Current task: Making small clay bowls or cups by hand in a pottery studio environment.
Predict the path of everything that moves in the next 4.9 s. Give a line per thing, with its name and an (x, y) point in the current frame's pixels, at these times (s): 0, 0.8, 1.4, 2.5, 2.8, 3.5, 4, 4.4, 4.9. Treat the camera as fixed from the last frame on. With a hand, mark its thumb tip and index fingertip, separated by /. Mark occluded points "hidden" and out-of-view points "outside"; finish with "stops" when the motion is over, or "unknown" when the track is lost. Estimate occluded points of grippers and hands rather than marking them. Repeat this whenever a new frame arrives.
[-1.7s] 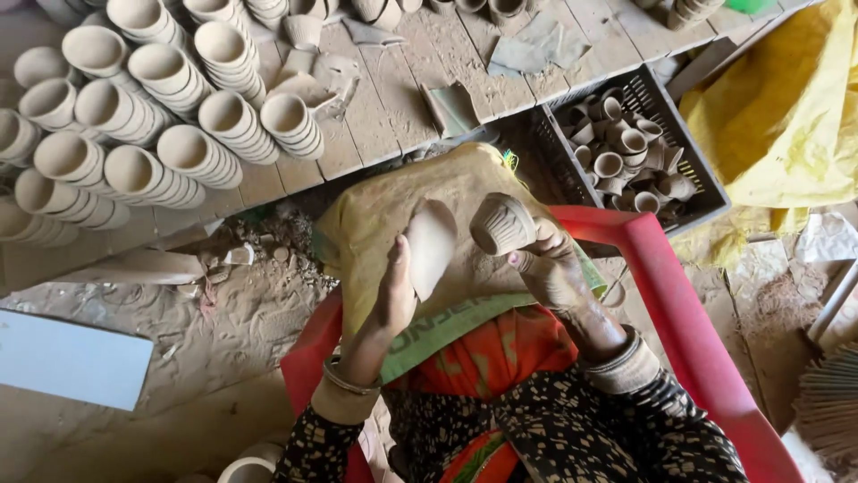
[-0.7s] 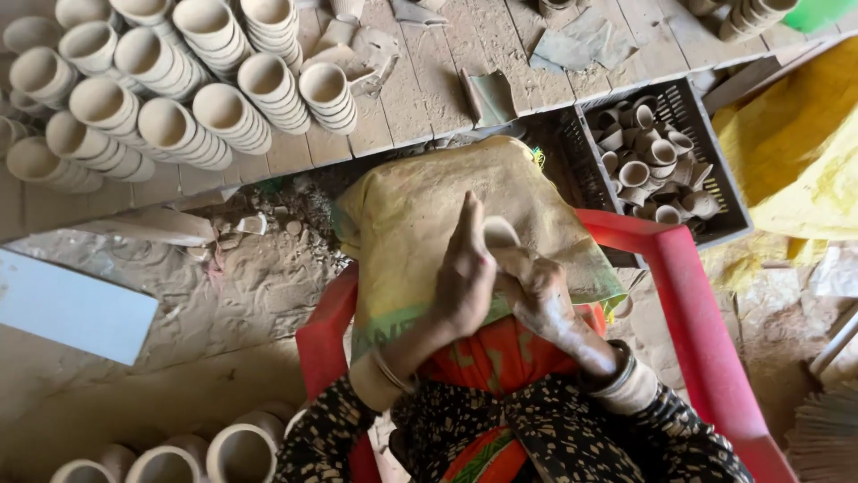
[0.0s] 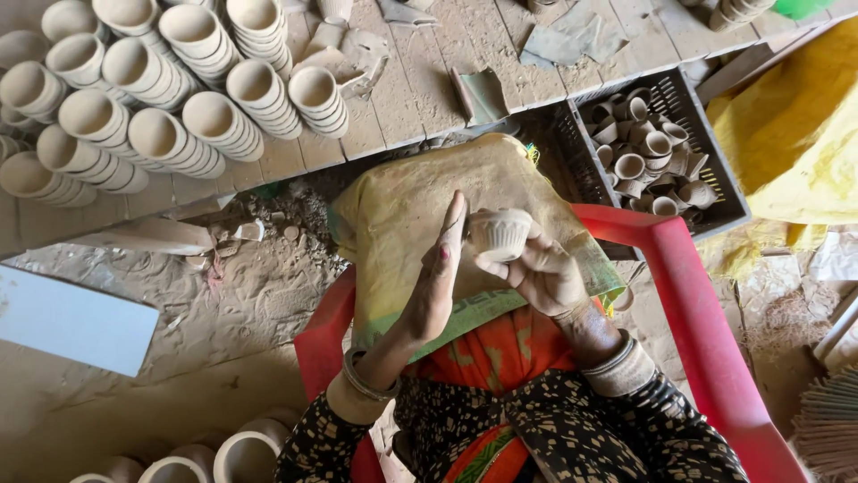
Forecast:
small ribbed clay cup: (500, 233) (561, 231) hidden hidden hidden (536, 219) (539, 220) (546, 224) (556, 230)
piece of sandpaper: (457, 231) (527, 226) (573, 223) (540, 172) (586, 192) (565, 216) (571, 210) (573, 224) (576, 247)
left hand: (439, 249)/(456, 192) (474, 263)/(472, 200) (618, 273)/(634, 240) (566, 160)/(573, 139) (630, 236)/(637, 205) (554, 172)/(560, 159) (580, 182)/(568, 154) (566, 212)/(569, 188) (628, 241)/(620, 201)
right hand: (524, 247)/(500, 212) (579, 183)/(535, 221) (555, 247)/(556, 215) (562, 203)/(554, 182) (572, 228)/(558, 201) (551, 219)/(546, 206) (560, 206)/(532, 218) (547, 230)/(546, 221) (549, 238)/(539, 229)

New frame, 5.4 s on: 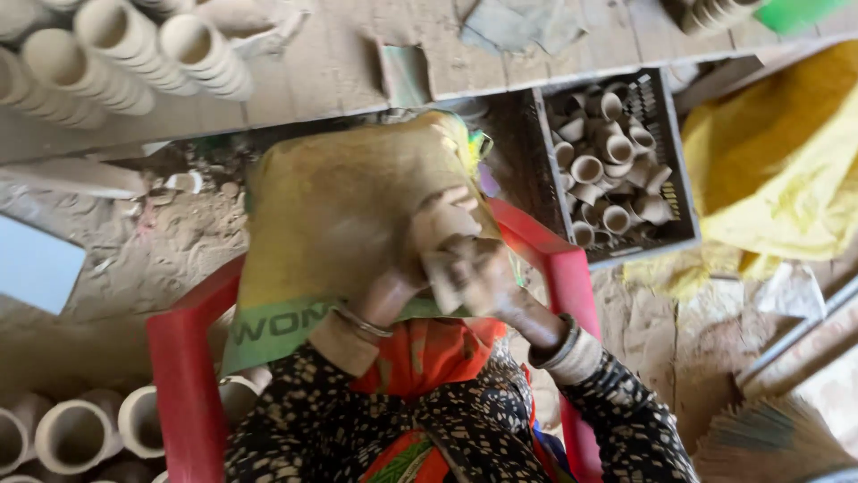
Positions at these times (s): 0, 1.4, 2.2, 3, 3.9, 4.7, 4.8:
small ribbed clay cup: (459, 255) (467, 233) (448, 250) (465, 234) (461, 233) (492, 228) (489, 231)
piece of sandpaper: (441, 252) (455, 253) (400, 222) hidden (433, 250) (362, 195) (386, 216)
left hand: (415, 184)/(430, 165) (464, 247)/(471, 251) (417, 270)/(443, 251) (485, 258)/(479, 238) (467, 269)/(467, 242) (371, 221)/(373, 177) (392, 242)/(400, 195)
right hand: (451, 265)/(436, 253) (486, 219)/(458, 203) (453, 216)/(427, 231) (465, 216)/(449, 208) (477, 196)/(461, 203) (497, 185)/(462, 224) (493, 187)/(459, 228)

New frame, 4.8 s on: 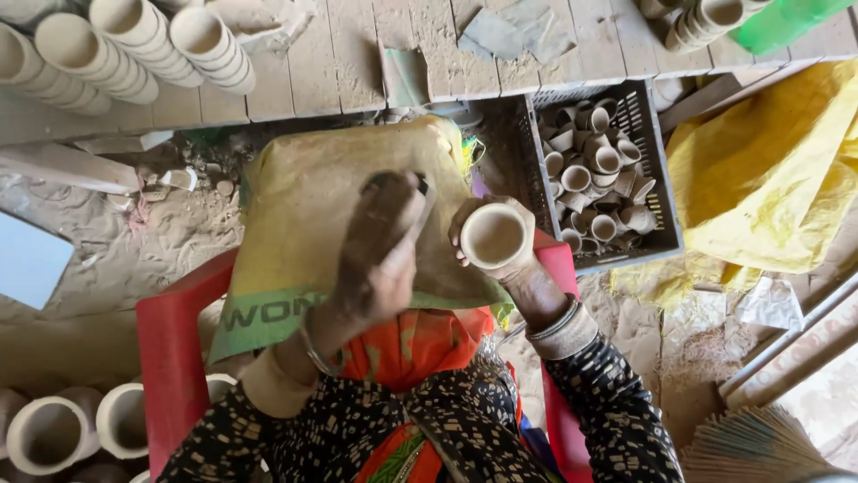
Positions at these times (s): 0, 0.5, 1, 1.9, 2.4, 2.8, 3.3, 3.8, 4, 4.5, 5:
small ribbed clay cup: (493, 236) (486, 241) (478, 246) (484, 254) (494, 243) (484, 219) (475, 243) (484, 260) (482, 260) (479, 260) (500, 249)
piece of sandpaper: (399, 208) (448, 237) (437, 229) (418, 216) (421, 211) (424, 208) (427, 202) (411, 214) (462, 234) (429, 205) (424, 216)
left hand: (402, 234)/(414, 188) (502, 308)/(527, 264) (425, 215)/(423, 166) (485, 238)/(483, 183) (423, 208)/(418, 167) (424, 233)/(429, 181) (419, 238)/(427, 171) (478, 237)/(469, 178) (522, 278)/(530, 226) (485, 241)/(483, 183) (415, 219)/(417, 176)
right hand: (500, 194)/(465, 231) (472, 248)/(471, 237) (492, 223)/(470, 224) (476, 236)/(469, 215) (515, 221)/(484, 213) (516, 197)/(485, 196) (501, 212)/(469, 216) (480, 234)/(469, 237) (481, 232)/(478, 224) (483, 240)/(482, 222) (519, 212)/(473, 234)

